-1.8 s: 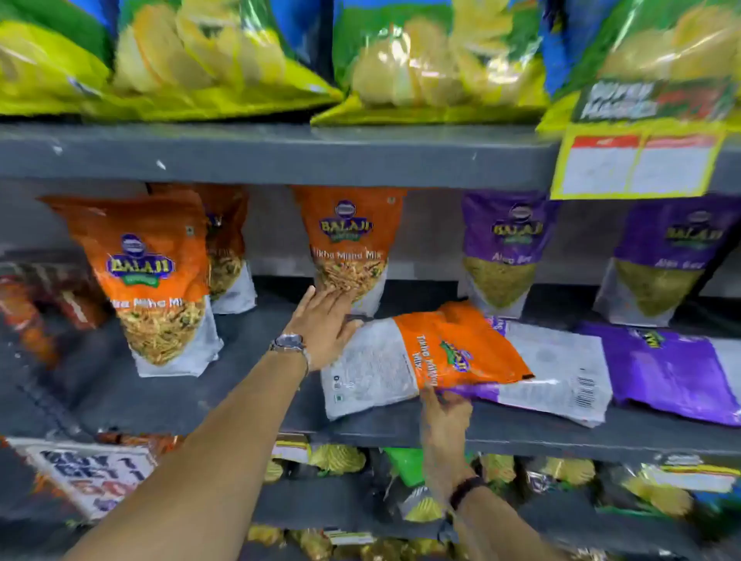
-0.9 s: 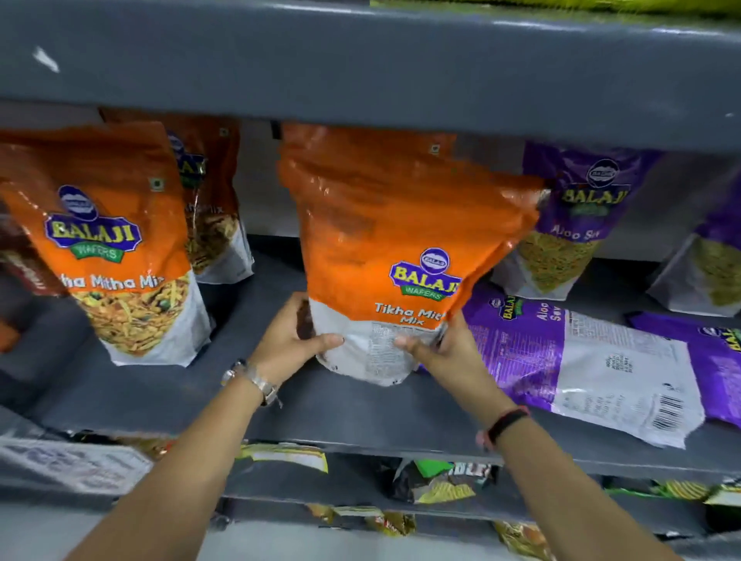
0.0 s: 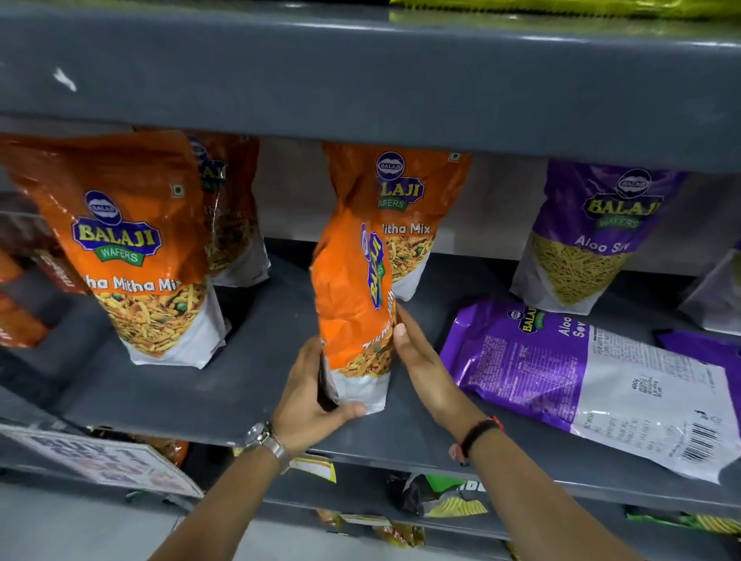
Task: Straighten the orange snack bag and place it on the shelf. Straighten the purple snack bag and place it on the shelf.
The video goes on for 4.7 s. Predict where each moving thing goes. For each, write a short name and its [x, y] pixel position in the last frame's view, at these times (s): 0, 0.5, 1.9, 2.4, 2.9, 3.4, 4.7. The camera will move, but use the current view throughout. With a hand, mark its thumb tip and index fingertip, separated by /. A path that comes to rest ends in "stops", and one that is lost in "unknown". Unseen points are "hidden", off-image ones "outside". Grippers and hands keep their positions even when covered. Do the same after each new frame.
orange Balaji Tikha Mitha Mix bag: [357, 303] [365, 267] outside stops
purple Balaji Aloo Sev bag: [591, 379] [591, 379] [589, 307] [587, 303] [612, 335] [600, 312] [598, 302]
purple Balaji Aloo Sev bag: [712, 353] [712, 353] [712, 353] [712, 353] [712, 353] [712, 353] [689, 363]
left hand: [369, 399]/[345, 333] [342, 373]/[312, 317] [576, 351]/[599, 331] [580, 401]/[542, 340] [648, 439]/[573, 361] [579, 393]/[538, 352] outside
right hand: [396, 323]/[378, 301] [377, 352]/[394, 313] [654, 378]/[653, 328] [624, 401]/[628, 343] [655, 376]/[621, 366] [639, 343]/[638, 341] outside

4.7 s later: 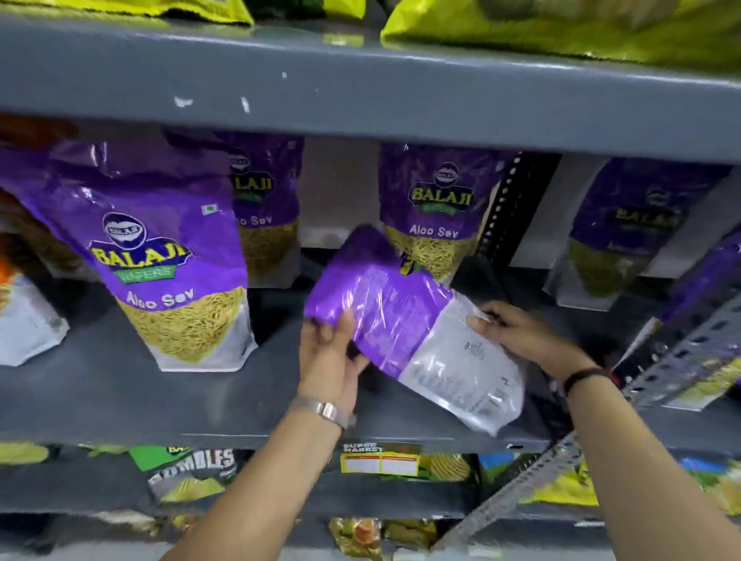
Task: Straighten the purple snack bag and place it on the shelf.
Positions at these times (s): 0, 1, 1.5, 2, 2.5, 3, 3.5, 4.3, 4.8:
purple Balaji Aloo Sev bag: [150, 260] [150, 260] [150, 260] [150, 260] [150, 260] [150, 260] [150, 260] [203, 276] [209, 280]
purple Balaji Aloo Sev bag: [415, 330] [427, 287] [404, 291] [408, 271] [434, 286] [445, 290] [461, 292] stops
left hand: [352, 310]/[342, 299] [372, 330]/[380, 328] unknown
right hand: [466, 319]/[466, 318] [463, 316]/[430, 322] [478, 326]/[441, 321] [446, 338]/[456, 314] [441, 387]/[453, 350] [453, 397]/[470, 355] [422, 389]/[428, 375] [231, 383]/[258, 342] [247, 388]/[274, 356]

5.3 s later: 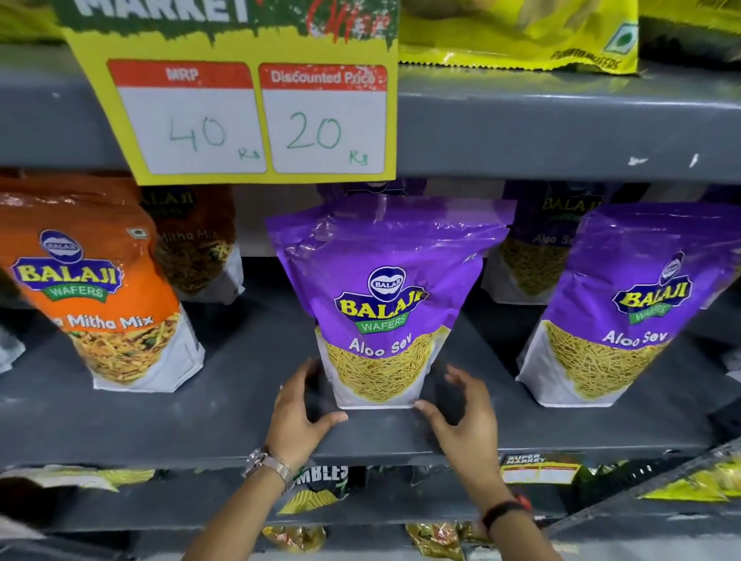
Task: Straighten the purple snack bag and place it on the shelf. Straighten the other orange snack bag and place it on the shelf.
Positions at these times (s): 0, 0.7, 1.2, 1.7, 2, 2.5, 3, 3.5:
orange Balaji Tikha Mitha Mix bag: [93, 289] [164, 286] [191, 300] [166, 300] [153, 301] [102, 304] stops
orange Balaji Tikha Mitha Mix bag: [7, 349] [7, 349] [7, 349] [7, 349] [7, 349] [7, 349] [7, 349] outside
left hand: [352, 416]/[319, 365] [110, 400]/[85, 351] [131, 408]/[115, 362] [105, 407]/[115, 362] [113, 408]/[118, 365] [105, 400]/[75, 350] outside outside
right hand: [416, 404]/[440, 369] [143, 401]/[184, 341] [159, 413]/[202, 364] [164, 414]/[201, 374] [164, 419]/[202, 372] [151, 413]/[198, 385] outside/[30, 345] outside

